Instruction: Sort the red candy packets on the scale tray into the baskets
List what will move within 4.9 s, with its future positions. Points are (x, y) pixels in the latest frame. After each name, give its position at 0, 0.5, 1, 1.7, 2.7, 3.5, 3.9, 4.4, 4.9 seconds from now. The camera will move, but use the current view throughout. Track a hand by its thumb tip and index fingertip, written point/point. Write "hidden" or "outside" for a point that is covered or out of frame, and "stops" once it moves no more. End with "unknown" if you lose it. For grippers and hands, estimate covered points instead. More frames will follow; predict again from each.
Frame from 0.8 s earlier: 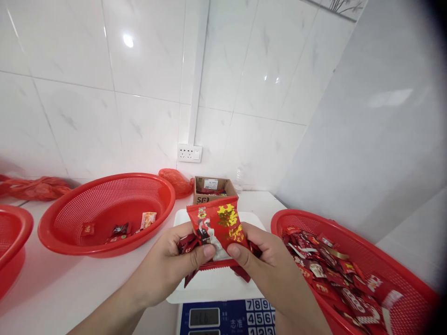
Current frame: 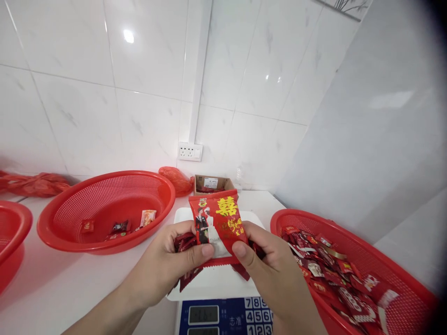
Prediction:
small orange-red candy packet: hidden hidden (245, 212) (213, 239) (218, 250) (214, 242) (211, 232) stops
small dark red candy packet: (257, 250) (255, 245) (250, 237) (236, 266) (224, 277) (229, 276) (225, 260) (223, 258) (219, 256)
bunch of maroon candy packets: (187, 255) (190, 255) (168, 228) (191, 258) (188, 255) (186, 250) (189, 241) (189, 239) (186, 238)
left hand: (216, 246)/(214, 250) (222, 246)/(219, 248) (184, 202)/(180, 206) (211, 233)/(205, 246) (217, 245)/(207, 255) (207, 233)/(202, 246) (215, 231)/(210, 243) (211, 232)/(206, 242) (208, 229)/(205, 238)
right hand: (228, 235)/(223, 249) (231, 226)/(219, 233) (235, 212)/(244, 235) (211, 259)/(218, 271) (202, 257)/(217, 276) (217, 242)/(216, 267) (215, 239)/(206, 239) (216, 235)/(212, 245) (212, 233)/(209, 243)

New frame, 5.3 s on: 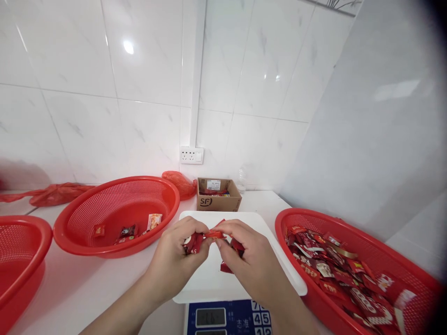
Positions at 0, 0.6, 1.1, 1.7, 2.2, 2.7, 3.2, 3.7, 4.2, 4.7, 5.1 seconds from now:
small orange-red candy packet: (214, 234) (221, 239) (226, 246) (237, 229) (217, 264) stops
small dark red candy packet: (230, 261) (228, 274) (227, 283) (236, 262) (244, 227) (247, 247) stops
maroon candy packet with white lettering: hidden hidden hidden hidden hidden hidden hidden hidden (214, 238) (240, 210) (244, 215)
bunch of maroon candy packets: (193, 245) (195, 263) (195, 265) (191, 253) (186, 241) (191, 246) (192, 247) (198, 243) (199, 243) (200, 240) (202, 241)
left hand: (210, 237)/(210, 243) (221, 247)/(210, 258) (220, 249)/(209, 261) (212, 229)/(206, 236) (200, 213)/(196, 217) (204, 219)/(201, 221) (206, 220)/(203, 221) (211, 223)/(205, 220) (211, 221)/(212, 217) (212, 239)/(205, 201) (212, 240)/(205, 199)
right hand: (219, 237)/(211, 239) (210, 242)/(219, 258) (211, 243)/(223, 265) (224, 222)/(236, 249) (229, 218)/(238, 233) (238, 225)/(235, 222) (234, 231)/(230, 237) (246, 216)/(241, 222) (217, 239)/(224, 253) (245, 214)/(246, 226) (251, 220)/(250, 231)

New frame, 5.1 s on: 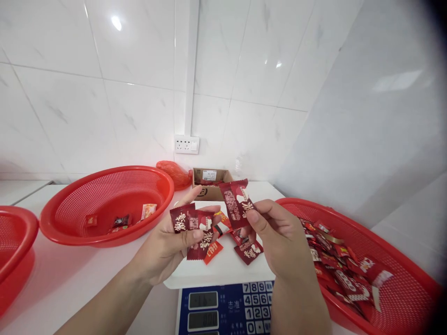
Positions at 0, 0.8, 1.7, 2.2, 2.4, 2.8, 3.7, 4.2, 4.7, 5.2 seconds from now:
maroon candy packet with white lettering: (249, 250) (249, 250) (249, 250) (247, 255) (254, 254) (250, 251) (241, 244) (243, 245) (240, 253) (240, 253)
small dark red candy packet: (242, 235) (242, 235) (242, 235) (242, 235) (242, 235) (233, 244) (227, 249) (224, 256) stops
maroon candy packet with white lettering: (237, 203) (210, 219) (193, 246) (193, 246) (193, 246) (193, 246) (193, 246) (193, 246) (193, 243) (203, 237)
bunch of maroon candy packets: (193, 230) (156, 213) (146, 227) (146, 231) (144, 232) (141, 233) (157, 229) (163, 231) stops
left hand: (204, 228)/(198, 188) (178, 204)/(169, 180) (174, 219)/(166, 188) (173, 224)/(167, 191) (171, 223)/(166, 192) (168, 224)/(164, 193) (181, 220)/(178, 196) (188, 220)/(185, 196) (191, 223)/(186, 199) (192, 223)/(187, 199)
right hand: (244, 209)/(243, 220) (217, 217)/(217, 230) unknown

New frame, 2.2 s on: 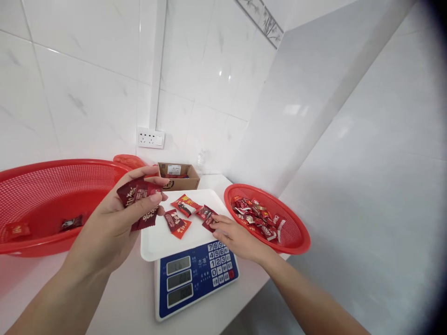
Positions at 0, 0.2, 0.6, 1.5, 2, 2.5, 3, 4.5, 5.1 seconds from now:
maroon candy packet with white lettering: (211, 223) (216, 221) (213, 219) (207, 215) stops
small dark red candy packet: (204, 212) (204, 212) (201, 218) (197, 219) stops
maroon candy packet with white lettering: (172, 220) (172, 220) (172, 220) (172, 220) (172, 220) (173, 215) (179, 212) stops
bunch of maroon candy packets: (141, 200) (140, 200) (138, 201) (149, 200) (152, 202) stops
left hand: (165, 191)/(155, 170) (164, 190)/(154, 171) (162, 190)/(154, 171) (169, 190)/(163, 175) (174, 190)/(168, 176) stops
right hand: (213, 232)/(207, 226) (216, 225)/(212, 226) (200, 227)/(196, 212) (206, 220)/(195, 215) (212, 224)/(202, 219) (166, 238)/(162, 219) (187, 219)/(185, 207) (241, 227)/(241, 228) (253, 230)/(243, 223)

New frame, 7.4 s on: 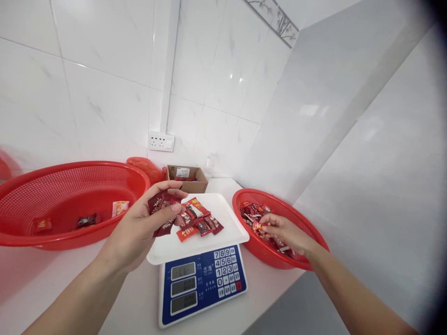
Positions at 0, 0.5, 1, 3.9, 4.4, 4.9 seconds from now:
bunch of maroon candy packets: (163, 210) (158, 210) (162, 204) (286, 212) (290, 206) (291, 209)
small red and gold candy packet: (257, 226) (221, 211) (203, 199) (223, 209) stops
red plastic basket: hidden hidden hidden (149, 216) (133, 202) (126, 196)
left hand: (186, 199)/(181, 186) (181, 198)/(176, 184) (185, 202)/(182, 187) (143, 253)/(152, 221) unknown
right hand: (259, 227)/(261, 225) (222, 206)/(221, 204) (208, 198)/(211, 197) (285, 202)/(271, 202) (293, 189)/(275, 194) (290, 195)/(273, 196)

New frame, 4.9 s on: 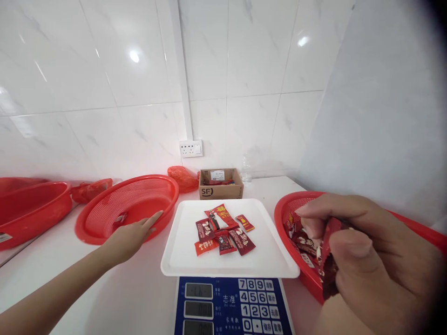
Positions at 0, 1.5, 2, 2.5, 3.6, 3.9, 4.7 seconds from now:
large red candy packet with yellow characters: (221, 219) (221, 219) (221, 219) (218, 212) (201, 224) (201, 224) (175, 199)
small dark red candy packet: (226, 243) (226, 243) (226, 243) (237, 246) hidden hidden hidden
bunch of maroon candy packets: (332, 255) (314, 251) (306, 247) hidden (307, 251) (305, 250) (314, 252)
left hand: (152, 225)/(160, 213) (163, 196)/(171, 188) (226, 242)/(226, 210) (252, 252)/(249, 216) (169, 187)/(166, 191) (180, 202)/(178, 193) (175, 198)/(180, 196)
right hand: (324, 223)/(296, 218) (310, 221)/(287, 216) (304, 224)/(283, 217) unknown

